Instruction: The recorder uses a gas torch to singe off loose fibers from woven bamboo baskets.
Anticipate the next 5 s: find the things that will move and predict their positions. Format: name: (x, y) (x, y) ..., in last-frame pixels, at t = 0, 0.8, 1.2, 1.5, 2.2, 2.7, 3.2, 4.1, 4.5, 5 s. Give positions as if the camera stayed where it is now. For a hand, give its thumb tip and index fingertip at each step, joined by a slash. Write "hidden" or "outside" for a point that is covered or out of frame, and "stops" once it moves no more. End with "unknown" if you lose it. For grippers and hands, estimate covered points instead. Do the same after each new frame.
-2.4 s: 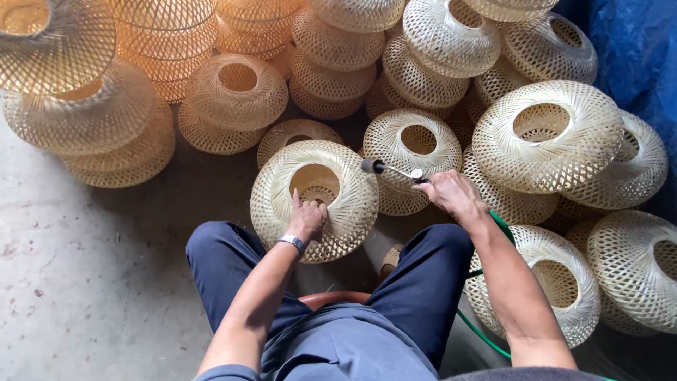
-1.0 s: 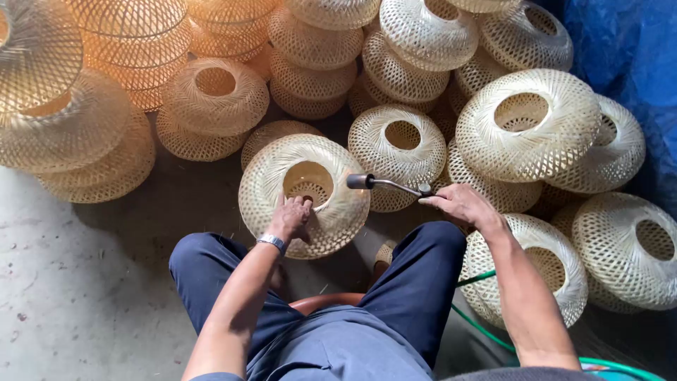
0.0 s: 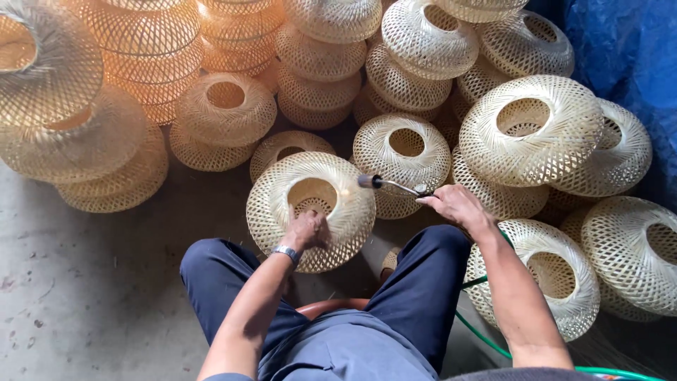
woven bamboo basket: (311, 211) (304, 214) (298, 213) (303, 212) (297, 205) (306, 209) (308, 207) (294, 177) (294, 171) (289, 160)
gas torch with green hose: (400, 187) (397, 191) (382, 192) (383, 177) (386, 179) (384, 185) (383, 170) (349, 137) (375, 130) (350, 122)
left hand: (325, 250)/(321, 215) (333, 244)/(317, 208) (313, 223)/(313, 216) (317, 240)/(313, 217) (308, 226)/(308, 221) (322, 249)/(315, 217) (329, 244)/(313, 218) (311, 215)/(311, 210) (312, 209)/(312, 203) (308, 204)/(308, 197)
right hand: (420, 203)/(439, 210) (419, 205)/(439, 212) (408, 203)/(426, 211) (404, 187)/(422, 192) (407, 187)/(426, 194) (410, 195)/(431, 204) (398, 182)/(421, 188) (372, 151)/(391, 161) (393, 145)/(410, 155) (378, 149)/(396, 151)

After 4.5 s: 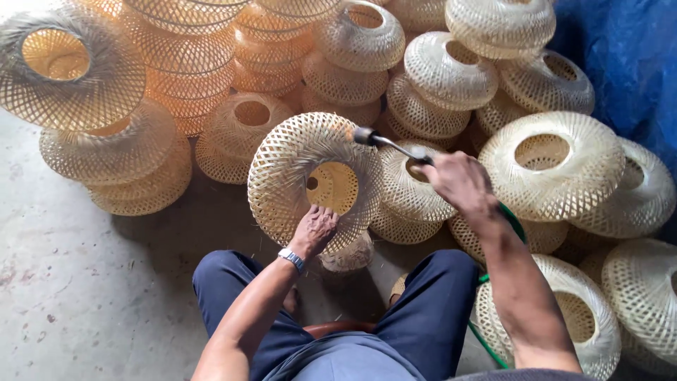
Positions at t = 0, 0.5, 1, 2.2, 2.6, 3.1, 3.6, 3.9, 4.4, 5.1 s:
woven bamboo basket: (315, 184) (312, 174) (301, 176) (336, 232) (342, 237) (354, 235) (337, 209) (322, 195) (319, 168) (343, 149)
gas torch with green hose: (400, 149) (376, 141) (367, 168) (403, 195) (375, 204) (375, 194) (388, 199) (370, 194) (374, 185) (377, 181)
left hand: (330, 222)/(331, 216) (327, 217)/(327, 210) (327, 227)/(323, 206) (342, 262)/(348, 241) (338, 245)/(342, 235) (347, 247)/(350, 232) (348, 253)/(356, 223) (349, 246)/(350, 218) (345, 221)/(343, 216) (337, 222)/(351, 205)
right hand: (417, 164)/(432, 175) (403, 168)/(420, 171) (398, 185)/(420, 193) (418, 214)/(438, 221) (401, 211)/(416, 215) (396, 212)/(414, 219) (414, 221)/(426, 228) (395, 218)/(404, 221) (389, 200)/(401, 201) (401, 201)/(416, 208)

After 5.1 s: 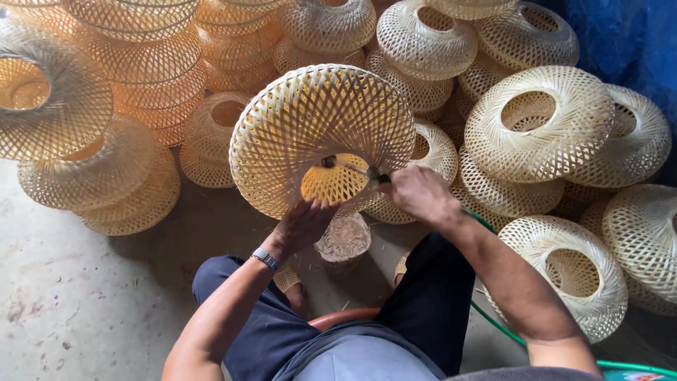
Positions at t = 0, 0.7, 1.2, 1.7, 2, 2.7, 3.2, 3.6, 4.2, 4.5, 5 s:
woven bamboo basket: (322, 143) (316, 140) (318, 145) (322, 183) (290, 177) (302, 144) (314, 152) (343, 156) (314, 160) (309, 181) (315, 178)
gas torch with green hose: (361, 171) (358, 171) (362, 172) (350, 168) (349, 166) (346, 176) (348, 181) (351, 185) (353, 187) (340, 155) (359, 184)
left hand: (325, 218)/(337, 199) (330, 208)/(341, 186) (334, 217)/(343, 187) (360, 229)/(349, 191) (347, 213)/(340, 202) (323, 211)/(324, 198) (319, 224)/(330, 202) (337, 230)/(349, 209) (335, 214)/(342, 189) (343, 211)/(342, 196) (349, 216)/(346, 206)
right hand: (387, 189)/(403, 194) (386, 186)/(398, 189) (387, 180)/(403, 178) (373, 188)/(384, 186) (381, 178)/(387, 182) (365, 181)/(382, 176) (378, 187)/(379, 186) (371, 192)/(373, 197) (380, 194)/(392, 193) (364, 167)/(379, 169) (373, 189)/(391, 184)

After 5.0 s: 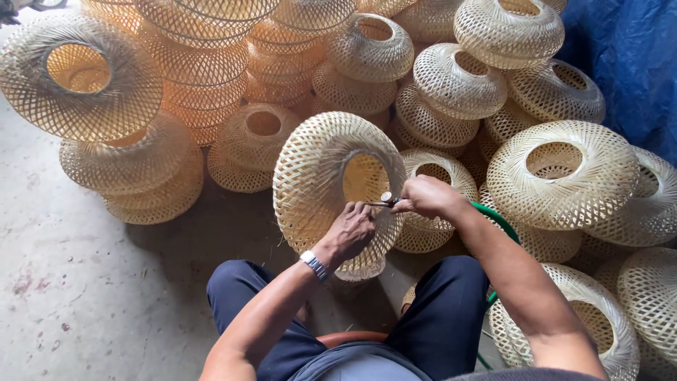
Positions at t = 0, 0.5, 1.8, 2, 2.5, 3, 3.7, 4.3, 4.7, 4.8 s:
woven bamboo basket: (340, 192) (344, 208) (355, 205) (345, 207) (294, 171) (297, 172) (268, 156) (265, 144) (270, 134) (263, 135)
gas torch with green hose: (382, 202) (382, 186) (375, 201) (377, 200) (423, 185) (403, 188) (391, 198) (395, 209) (396, 199) (390, 195)
left hand: (367, 233)/(366, 222) (372, 252)/(373, 218) (358, 265)/(368, 233) (357, 262)/(360, 228) (306, 196)/(292, 175) (259, 165)/(278, 169) (230, 152)/(250, 152) (218, 139)/(237, 135) (210, 144)/(246, 128) (207, 141)/(237, 123)
right hand: (396, 210)/(413, 207) (398, 206)/(408, 206) (396, 213)/(397, 214) (406, 217)/(403, 220) (460, 221)/(456, 214) (444, 225)/(439, 220) (436, 231)/(431, 228) (432, 237)/(427, 234) (439, 234)/(436, 234) (437, 230)/(433, 228)

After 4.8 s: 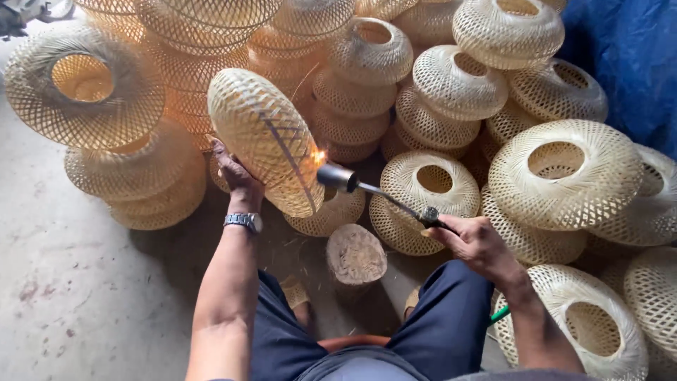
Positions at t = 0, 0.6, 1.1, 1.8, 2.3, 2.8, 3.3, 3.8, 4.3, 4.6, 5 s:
woven bamboo basket: (267, 143) (264, 156) (266, 141) (257, 152) (259, 141) (256, 135) (260, 137) (265, 137) (262, 144) (269, 153) (285, 169)
gas torch with green hose: (389, 198) (392, 195) (401, 184) (392, 186) (398, 192) (397, 198) (396, 186) (387, 206) (391, 181) (391, 153) (393, 151)
left hand: (213, 149)/(242, 132) (205, 153)/(241, 139) (207, 152)/(249, 141) (210, 160)/(232, 149) (210, 157)/(238, 138) (204, 156)/(237, 139) (197, 153)/(227, 131) (200, 146)/(243, 135) (209, 147)/(238, 136) (210, 158)/(243, 147) (224, 168)/(252, 182)
right hand: (436, 231)/(432, 230) (432, 231)/(427, 232) (434, 222)/(430, 219) (429, 225)/(428, 221) (438, 230)/(436, 227) (437, 229)/(434, 226) (438, 218)/(433, 217) (436, 236)/(433, 239) (433, 208)/(439, 202) (436, 180)/(442, 170) (444, 172)/(450, 159)

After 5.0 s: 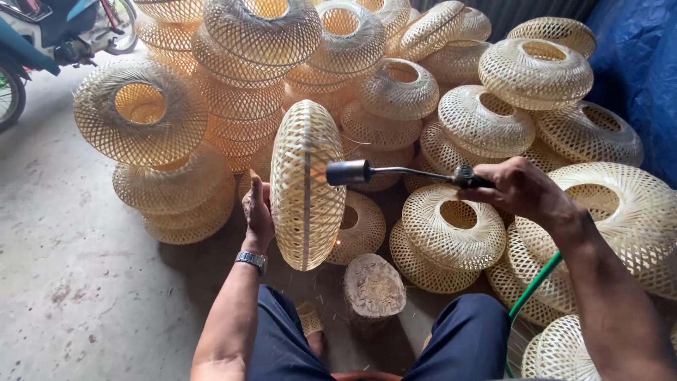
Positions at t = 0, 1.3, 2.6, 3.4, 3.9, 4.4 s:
woven bamboo basket: (308, 184) (326, 209) (293, 212) (320, 206) (319, 216) (304, 227)
gas torch with green hose: (413, 171) (432, 184) (499, 150) (414, 151) (405, 157) (440, 139)
left hand: (251, 180)/(277, 195) (291, 198)/(299, 192) (267, 209)/(290, 196) (289, 245)/(304, 235) (286, 238)/(305, 226) (283, 220)/(301, 206)
right hand: (463, 194)/(470, 182) (485, 214)/(491, 203) (552, 177)/(554, 181) (462, 179)/(470, 166) (454, 182)/(465, 173) (486, 158)/(487, 157)

